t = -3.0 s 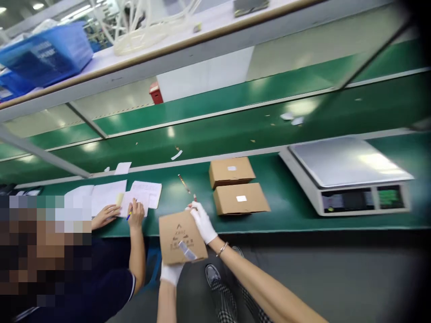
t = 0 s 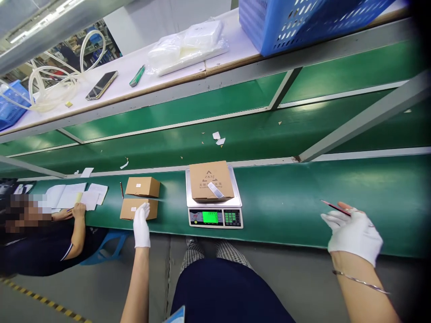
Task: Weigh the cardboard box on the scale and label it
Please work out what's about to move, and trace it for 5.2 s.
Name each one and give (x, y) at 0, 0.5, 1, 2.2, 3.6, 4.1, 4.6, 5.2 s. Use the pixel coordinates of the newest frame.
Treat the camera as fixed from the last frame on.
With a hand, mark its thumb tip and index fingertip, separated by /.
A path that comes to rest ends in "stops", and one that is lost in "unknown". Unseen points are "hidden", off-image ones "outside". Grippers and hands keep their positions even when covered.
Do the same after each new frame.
red pencil: (338, 209) (334, 209) (331, 209) (312, 205) (250, 181) (209, 180) stops
label backing strip: (215, 189) (215, 189) (215, 189) (215, 189) (209, 184) (204, 198) stops
left hand: (141, 207)/(146, 204) (154, 210)/(160, 206) (167, 206)/(170, 200) (173, 184)/(175, 179) (204, 190)/(203, 191) (196, 203)/(194, 204) stops
right hand: (348, 210)/(342, 206) (342, 213)/(339, 210) (328, 213)/(325, 203) (309, 206)/(307, 200) (239, 176)/(243, 179) (204, 178)/(205, 179) stops

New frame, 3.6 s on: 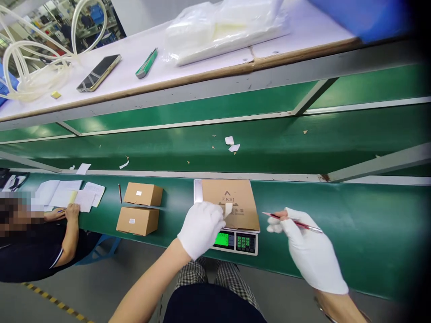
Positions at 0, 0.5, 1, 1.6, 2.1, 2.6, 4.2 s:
red pencil: (292, 222) (228, 206) (226, 206) (227, 206) (229, 207) (230, 207) (307, 312)
label backing strip: (227, 211) (218, 225) (219, 224) (219, 224) (219, 224) (220, 225) outside
left hand: (223, 221)/(220, 220) (209, 232)/(206, 232) (209, 232)/(205, 232) (208, 232)/(205, 233) (209, 231)/(205, 234) (209, 232)/(206, 234) outside
right hand: (278, 214)/(278, 213) (221, 202)/(222, 202) (220, 203)/(220, 204) (222, 202)/(222, 203) (222, 203)/(223, 204) (224, 203)/(224, 204) outside/(278, 303)

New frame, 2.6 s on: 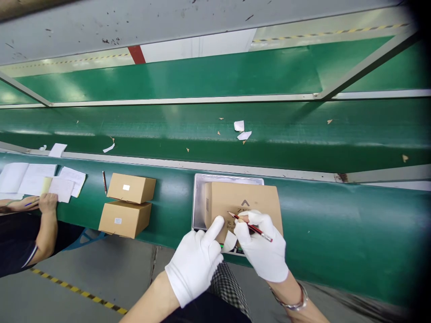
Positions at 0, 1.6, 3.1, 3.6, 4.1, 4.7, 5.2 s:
red pencil: (251, 226) outside outside outside outside outside outside
label backing strip: (229, 241) outside outside outside outside outside outside
left hand: (216, 254)/(211, 255) outside outside outside outside outside outside
right hand: (241, 219)/(242, 220) outside outside outside outside outside outside

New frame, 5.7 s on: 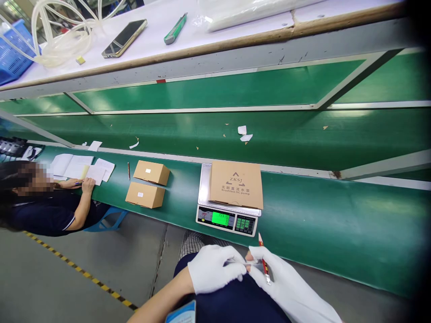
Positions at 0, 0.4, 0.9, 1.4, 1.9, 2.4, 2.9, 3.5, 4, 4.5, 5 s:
red pencil: (264, 259) (263, 260) (263, 259) (261, 259) (262, 257) (280, 240) (266, 201) (273, 194) (252, 215) (262, 222) (252, 240)
label backing strip: (246, 263) (245, 265) (244, 263) (243, 262) (244, 261) (246, 264) (232, 234) (232, 231) (232, 213) (238, 224) (237, 235)
left hand: (246, 269)/(243, 276) (245, 269)/(241, 278) (245, 269)/(240, 278) (244, 268)/(240, 277) (244, 265)/(240, 274) (235, 262)/(235, 269) (224, 231)/(223, 234) (225, 230)/(223, 233) (228, 210)/(230, 219) (240, 229)/(245, 219) (238, 245)/(234, 217)
right hand: (248, 265)/(248, 268) (247, 265)/(247, 268) (248, 264)/(247, 267) (248, 265)/(247, 267) (247, 263)/(246, 265) (267, 237)/(254, 227) (252, 195)/(249, 196) (258, 190)/(258, 191) (237, 214)/(236, 215) (245, 225)/(243, 225) (246, 241)/(238, 239)

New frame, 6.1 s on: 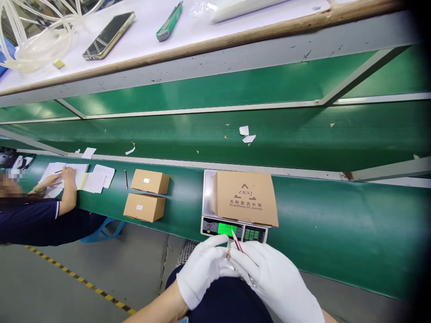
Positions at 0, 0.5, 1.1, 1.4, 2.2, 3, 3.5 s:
red pencil: (242, 256) (268, 221) (245, 190) (243, 190) (277, 184) (245, 235) (192, 253)
label backing strip: (228, 253) (218, 217) (223, 224) (223, 223) (220, 224) (231, 252) hidden
small white label sticker: hidden (253, 219) (230, 192) stops
left hand: (229, 251)/(234, 238) (216, 220)/(217, 215) (213, 222)/(219, 225) (213, 221)/(218, 225) (210, 220)/(215, 225) (239, 258)/(233, 258) (194, 249)/(195, 260)
right hand: (242, 254)/(232, 252) (251, 219)/(251, 224) (236, 187)/(238, 192) (236, 187)/(237, 192) (252, 187)/(265, 186) (236, 254)/(236, 252) (203, 268)/(191, 264)

